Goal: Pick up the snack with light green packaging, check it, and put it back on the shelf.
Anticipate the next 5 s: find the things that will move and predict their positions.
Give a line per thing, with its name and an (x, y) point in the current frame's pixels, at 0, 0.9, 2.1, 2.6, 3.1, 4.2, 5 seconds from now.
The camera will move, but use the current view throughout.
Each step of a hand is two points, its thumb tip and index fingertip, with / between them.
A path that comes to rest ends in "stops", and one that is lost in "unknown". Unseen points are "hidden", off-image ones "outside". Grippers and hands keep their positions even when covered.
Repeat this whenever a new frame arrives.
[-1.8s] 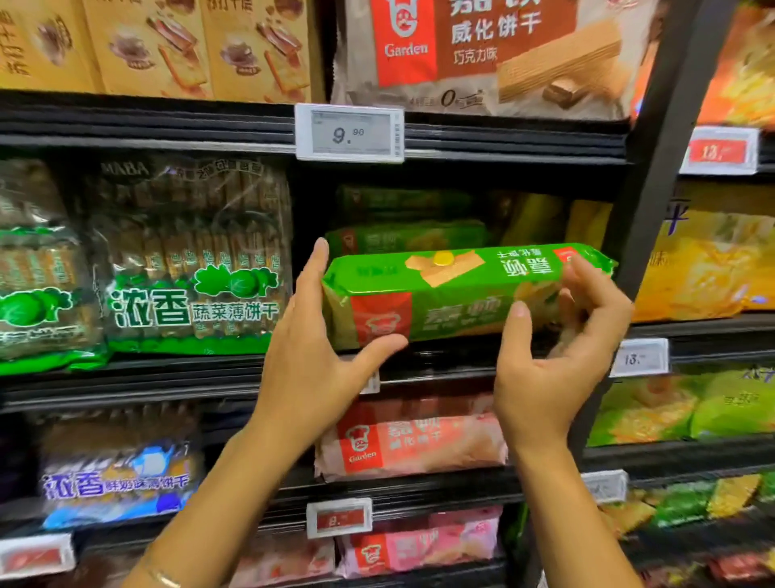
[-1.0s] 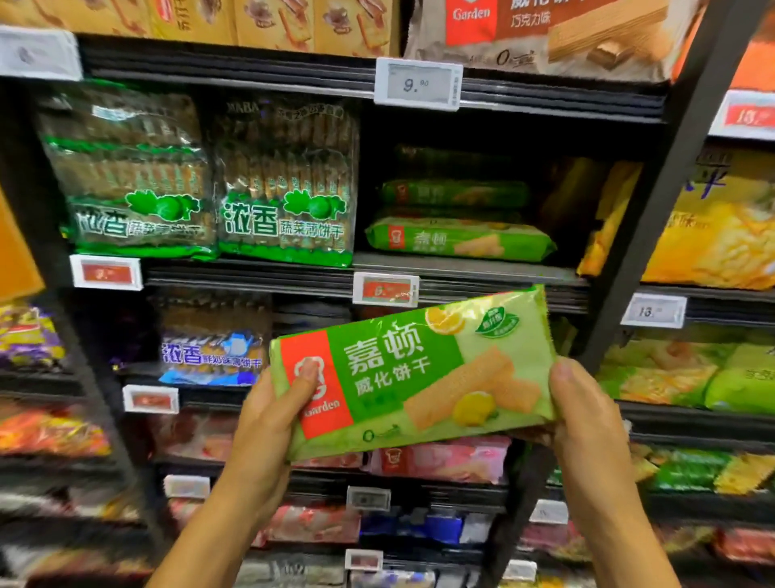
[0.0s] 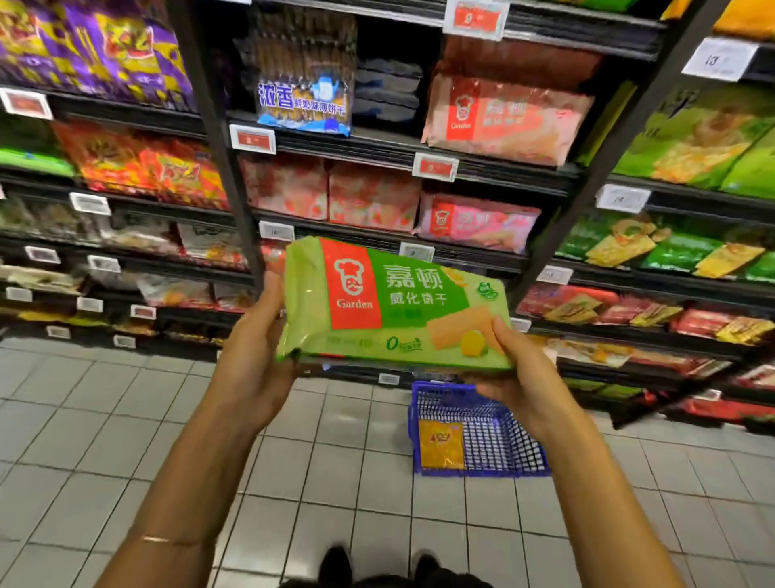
light green Garden wafer pack: (397, 308) (369, 407) (399, 354) (401, 368) (365, 354) (357, 368) (355, 369)
left hand: (275, 271)/(319, 275) (301, 341)/(367, 360) (378, 366)/(373, 333) (387, 388)/(366, 337) (326, 350)/(351, 346) (357, 368)/(367, 356) (348, 355)/(369, 355)
right hand: (495, 318)/(470, 325) (374, 387)/(378, 324) (425, 328)/(403, 332) (407, 343)/(391, 346) (403, 317)/(391, 307) (364, 364)/(367, 333) (367, 350)/(363, 338)

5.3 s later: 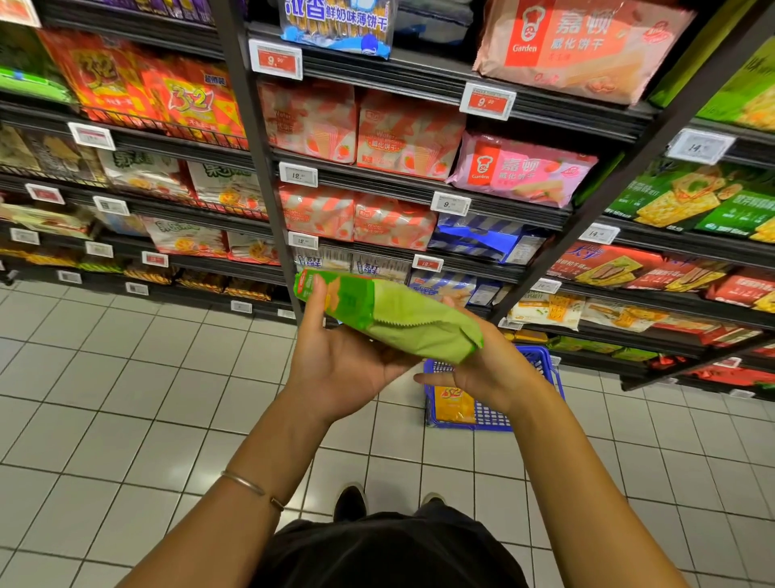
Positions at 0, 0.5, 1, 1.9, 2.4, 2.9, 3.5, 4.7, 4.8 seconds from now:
light green Garden wafer pack: (390, 315) (329, 295) (381, 286) (402, 298) (408, 301) (416, 301) (412, 324) (404, 318) (403, 319)
left hand: (332, 272)/(413, 294) (363, 308)/(363, 268) (369, 325)/(360, 277) (313, 272)/(341, 261) (339, 288)/(351, 264) (339, 273)/(359, 262) (297, 267)/(343, 265) (310, 280)/(349, 278) (321, 289)/(348, 281)
right hand: (440, 300)/(409, 310) (446, 298)/(421, 308) (474, 303)/(465, 289) (513, 308)/(499, 312) (518, 312)/(489, 311) (542, 314)/(495, 306) (471, 314)/(412, 331) (471, 305)/(412, 317) (475, 296)/(402, 316)

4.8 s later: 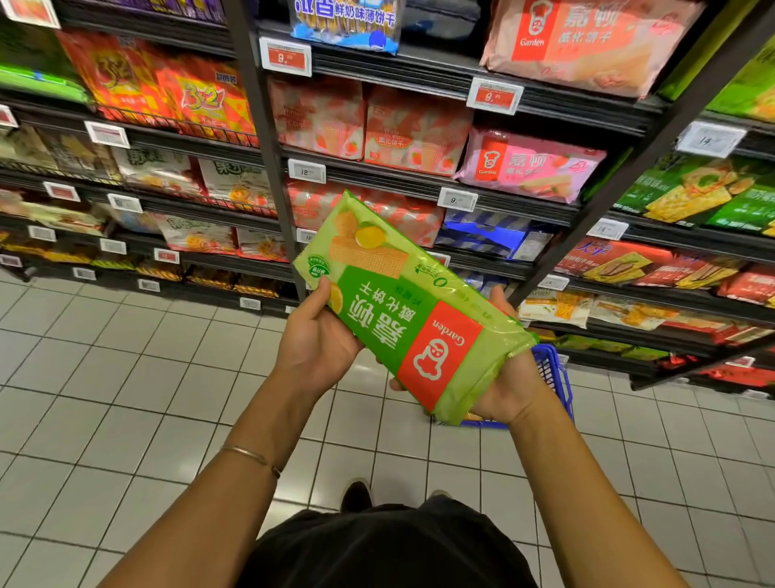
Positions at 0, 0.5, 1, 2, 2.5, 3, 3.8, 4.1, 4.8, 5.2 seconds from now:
light green Garden wafer pack: (409, 309) (385, 290) (377, 303) (384, 293) (383, 290) (394, 294) (399, 296) (404, 299) (373, 300) (437, 301)
left hand: (329, 280)/(355, 273) (347, 272)/(339, 258) (340, 274)/(341, 257) (357, 282)/(351, 259) (354, 292)/(349, 252) (360, 320)/(356, 286) (361, 324)/(357, 289) (365, 329)/(363, 286) (370, 310)/(353, 264) (411, 321)/(388, 242)
right hand: (481, 286)/(409, 305) (490, 299)/(454, 293) (485, 298)/(451, 305) (468, 319)/(457, 303) (471, 331)/(464, 292) (480, 317)/(462, 299) (493, 312)/(466, 303) (495, 318)/(473, 302) (485, 310)/(480, 288) (438, 339)/(445, 308)

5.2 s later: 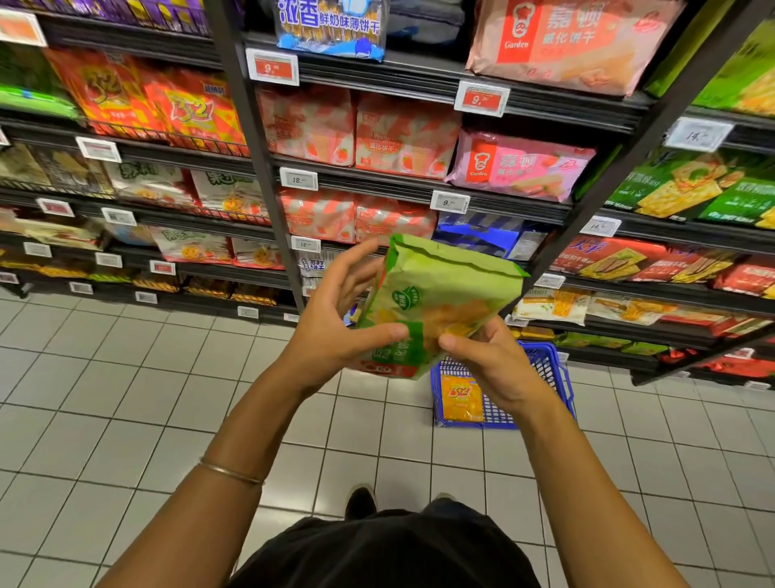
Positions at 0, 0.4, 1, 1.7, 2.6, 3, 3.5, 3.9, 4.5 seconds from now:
light green Garden wafer pack: (430, 306) (421, 307) (434, 340) (415, 316) (414, 314) (431, 331) (450, 316) (451, 240) (547, 140)
left hand: (403, 327)/(378, 248) (402, 318)/(392, 279) (383, 285)/(373, 264) (364, 303)/(382, 312) (393, 303)/(387, 276) (421, 323)/(401, 300) (411, 306)/(389, 282) (438, 294)/(406, 244) (531, 181)/(541, 124)
right hand: (433, 344)/(439, 312) (448, 308)/(431, 302) (446, 307)/(411, 329) (468, 302)/(427, 323) (424, 311)/(420, 287) (452, 294)/(408, 299) (486, 291)/(438, 293) (466, 287)/(450, 276) (658, 128)/(594, 134)

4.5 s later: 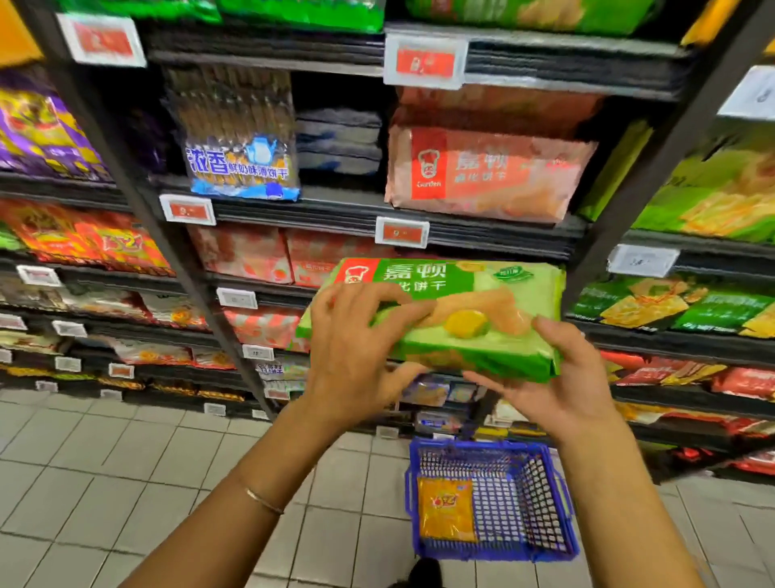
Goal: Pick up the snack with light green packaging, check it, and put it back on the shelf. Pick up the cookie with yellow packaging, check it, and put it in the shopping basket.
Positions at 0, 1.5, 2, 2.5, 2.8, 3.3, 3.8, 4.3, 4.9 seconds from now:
light green Garden wafer pack: (436, 315) outside outside outside stops
yellow Pacific cracker pack: (717, 17) (717, 17) (717, 17) (717, 17) (717, 17) outside outside outside (774, 258)
left hand: (426, 357)/(427, 299) outside (458, 16)/outside (712, 54)/outside outside outside outside outside outside/(674, 230)
right hand: (539, 333)/(488, 309) outside (647, 29)/outside outside outside outside outside outside outside

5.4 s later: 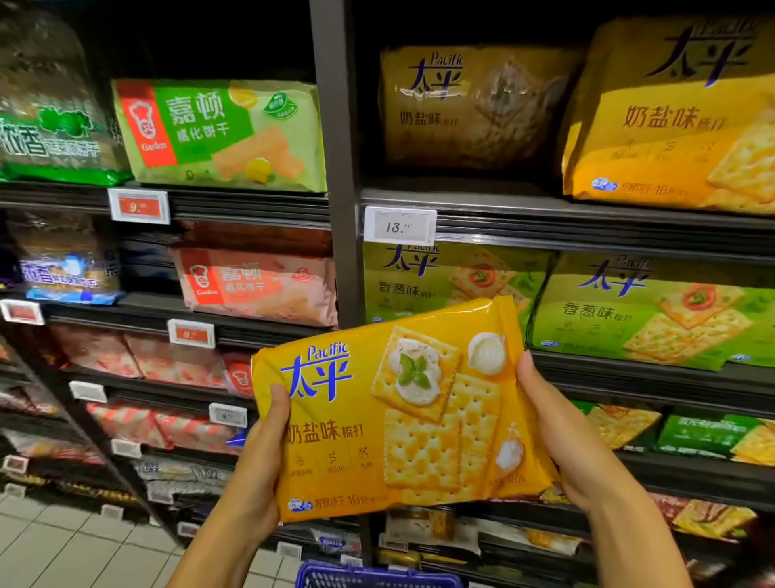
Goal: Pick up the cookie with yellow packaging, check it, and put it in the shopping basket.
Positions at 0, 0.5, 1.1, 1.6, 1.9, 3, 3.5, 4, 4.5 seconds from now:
yellow Pacific cracker pack: (400, 410) (396, 451) (382, 476) (374, 495) (380, 489) (411, 461) (411, 464) (367, 472) (358, 472)
left hand: (282, 385)/(324, 387) (290, 419)/(323, 423) (280, 441)/(312, 450) (292, 482)/(331, 507) (298, 488)/(343, 507) (297, 493)/(348, 489) (298, 502)/(327, 477) (268, 504)/(322, 496) (271, 507)/(322, 502)
right hand: (512, 350)/(467, 360) (503, 389)/(464, 409) (486, 422)/(457, 428) (464, 433)/(434, 440) (478, 429)/(430, 414) (473, 502)/(468, 435) (497, 472)/(478, 458) (444, 481)/(423, 430) (437, 464)/(414, 431)

